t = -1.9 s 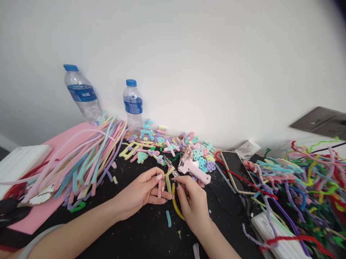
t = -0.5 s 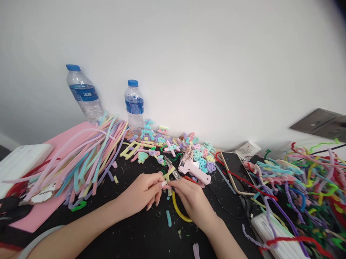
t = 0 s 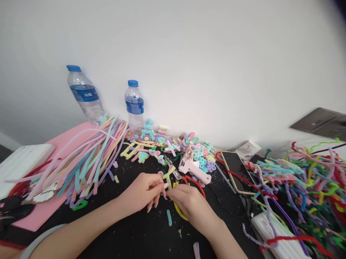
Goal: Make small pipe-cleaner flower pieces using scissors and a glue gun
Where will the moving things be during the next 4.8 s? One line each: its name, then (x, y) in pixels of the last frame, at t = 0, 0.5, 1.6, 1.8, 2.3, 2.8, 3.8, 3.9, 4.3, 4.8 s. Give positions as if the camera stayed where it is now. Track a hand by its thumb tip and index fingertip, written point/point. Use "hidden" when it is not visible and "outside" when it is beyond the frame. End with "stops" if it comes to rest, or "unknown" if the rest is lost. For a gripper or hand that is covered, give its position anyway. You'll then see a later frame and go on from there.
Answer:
short pink pipe cleaner piece: (165, 192) (164, 191) (164, 189) (166, 189) (167, 187) (169, 184) (174, 179) (174, 178) (176, 180) (179, 185)
right hand: (171, 196)/(167, 202) (170, 195)/(166, 202) (170, 195)/(167, 203) (173, 193)/(173, 205) (173, 190)/(169, 196) (173, 192)/(168, 193) (172, 187)/(173, 198) (172, 187)/(172, 198) (173, 185)/(170, 196) (175, 192)/(170, 189)

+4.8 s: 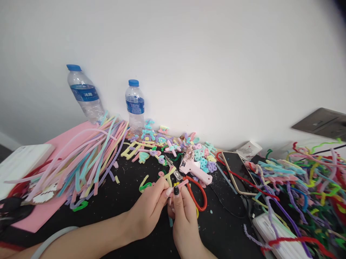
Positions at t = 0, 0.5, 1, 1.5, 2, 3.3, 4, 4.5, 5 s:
short pink pipe cleaner piece: (180, 186) (175, 193) (174, 194) (174, 194) (173, 195) (175, 201) (175, 200) (173, 196) (173, 196)
left hand: (171, 187)/(167, 202) (173, 188)/(168, 202) (172, 197)/(172, 198) (171, 196)/(172, 198) (167, 196)/(167, 200) (176, 195)/(168, 204) (176, 205)/(169, 210) (173, 195)/(173, 199) (172, 195)/(171, 204)
right hand: (176, 192)/(171, 190) (180, 185)/(179, 197) (181, 183)/(179, 198) (180, 183)/(182, 200) (178, 183)/(182, 200) (181, 186)/(182, 204) (178, 188)/(178, 205) (179, 188)/(180, 202) (177, 186)/(179, 201)

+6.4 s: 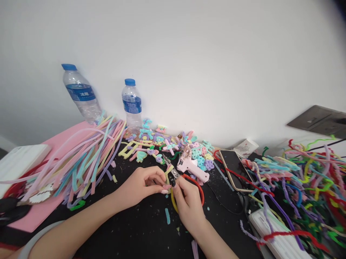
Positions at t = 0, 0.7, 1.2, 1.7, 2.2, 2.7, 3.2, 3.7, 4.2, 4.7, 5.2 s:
short pink pipe cleaner piece: (168, 188) (170, 184) (166, 189) (170, 186) (169, 192) (170, 186) (169, 195) (169, 191) (166, 198) (167, 195) (167, 193)
left hand: (168, 190)/(165, 186) (167, 185)/(170, 184) (167, 186)/(167, 188) (170, 182)/(170, 185) (171, 190)/(162, 200) (171, 181)/(169, 193) (173, 192)/(162, 201) (173, 189)/(165, 198) (172, 203)/(162, 205) (170, 199)/(167, 208) (170, 194)/(167, 204)
right hand: (173, 183)/(180, 197) (177, 181)/(179, 196) (171, 188)/(173, 201) (174, 185)/(176, 199) (173, 190)/(176, 203) (176, 183)/(177, 197) (172, 188)/(172, 201) (172, 183)/(178, 198) (166, 188)/(170, 203) (169, 186)/(175, 201) (170, 183)/(176, 197)

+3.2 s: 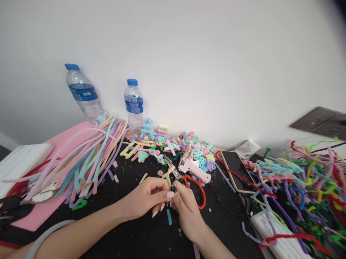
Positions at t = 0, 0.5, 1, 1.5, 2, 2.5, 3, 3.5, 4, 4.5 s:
short pink pipe cleaner piece: (171, 196) (171, 192) (167, 199) (169, 196) (169, 194) (170, 193) (160, 165) (156, 164) (161, 166) (158, 171)
scissors with red and yellow handles: (180, 178) (180, 178) (180, 178) (180, 178) (180, 178) (180, 178) (179, 179) (196, 178) (190, 180) (186, 187)
left hand: (175, 192)/(164, 202) (175, 189)/(167, 199) (174, 204)/(164, 206) (172, 200)/(169, 209) (172, 195)/(169, 205) (172, 194)/(168, 204) (162, 164)/(162, 170) (157, 159)/(159, 163) (161, 167)/(162, 173) (158, 170)/(159, 182)
right hand: (174, 189)/(174, 202) (174, 183)/(179, 199) (168, 189)/(171, 204) (171, 186)/(177, 202) (172, 184)/(178, 198) (171, 185)/(178, 198) (191, 199)/(186, 184) (198, 190)/(202, 187) (192, 190)/(199, 183) (188, 196)/(199, 193)

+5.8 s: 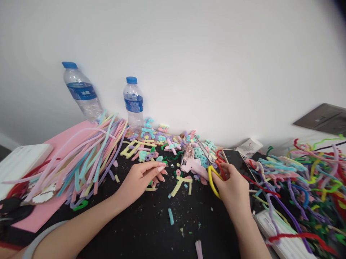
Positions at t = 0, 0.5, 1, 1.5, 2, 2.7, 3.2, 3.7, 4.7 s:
short pink pipe cleaner piece: (163, 167) (166, 171) (170, 185) (172, 192) (175, 192) (175, 200) (177, 199) (178, 189) (177, 187)
scissors with red and yellow handles: (212, 164) (210, 151) (206, 151) stops
left hand: (162, 168)/(167, 168) (165, 170)/(169, 172) (171, 178)/(172, 187) (173, 186)/(173, 195) (175, 193)/(174, 200) (176, 199)/(171, 207) (176, 204)/(169, 211) (177, 193)/(170, 203) (171, 194)/(173, 197)
right hand: (211, 170)/(218, 165) (219, 160)/(217, 149) (201, 163)/(197, 161) (176, 186)/(178, 198) (180, 184)/(184, 198) (178, 190)/(183, 203) (181, 187)/(182, 201) (186, 179)/(189, 188) (186, 176)/(186, 182)

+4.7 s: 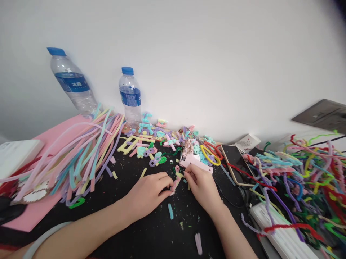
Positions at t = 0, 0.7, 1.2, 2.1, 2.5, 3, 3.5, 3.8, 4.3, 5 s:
short pink pipe cleaner piece: (176, 183) (175, 185) (174, 182) (175, 181) (169, 169) (171, 160) (167, 163) stops
pale pink glue gun: (192, 160) (192, 160) (192, 160) (192, 160) (194, 155) (215, 160) (199, 172) stops
left hand: (171, 190)/(173, 192) (171, 190)/(172, 192) (170, 181)/(174, 181) (171, 179)/(175, 185) (167, 163)/(167, 169) (170, 154)/(169, 158) (166, 159)/(167, 164) (166, 161)/(167, 166) stops
right hand: (185, 172)/(185, 177) (181, 179)/(181, 179) (181, 179)/(184, 180) (194, 169)/(194, 164) (199, 161)/(199, 153) (204, 167)/(202, 170) (190, 180)/(189, 176) (189, 181)/(186, 175) (189, 178)/(187, 178) (190, 177)/(187, 176)

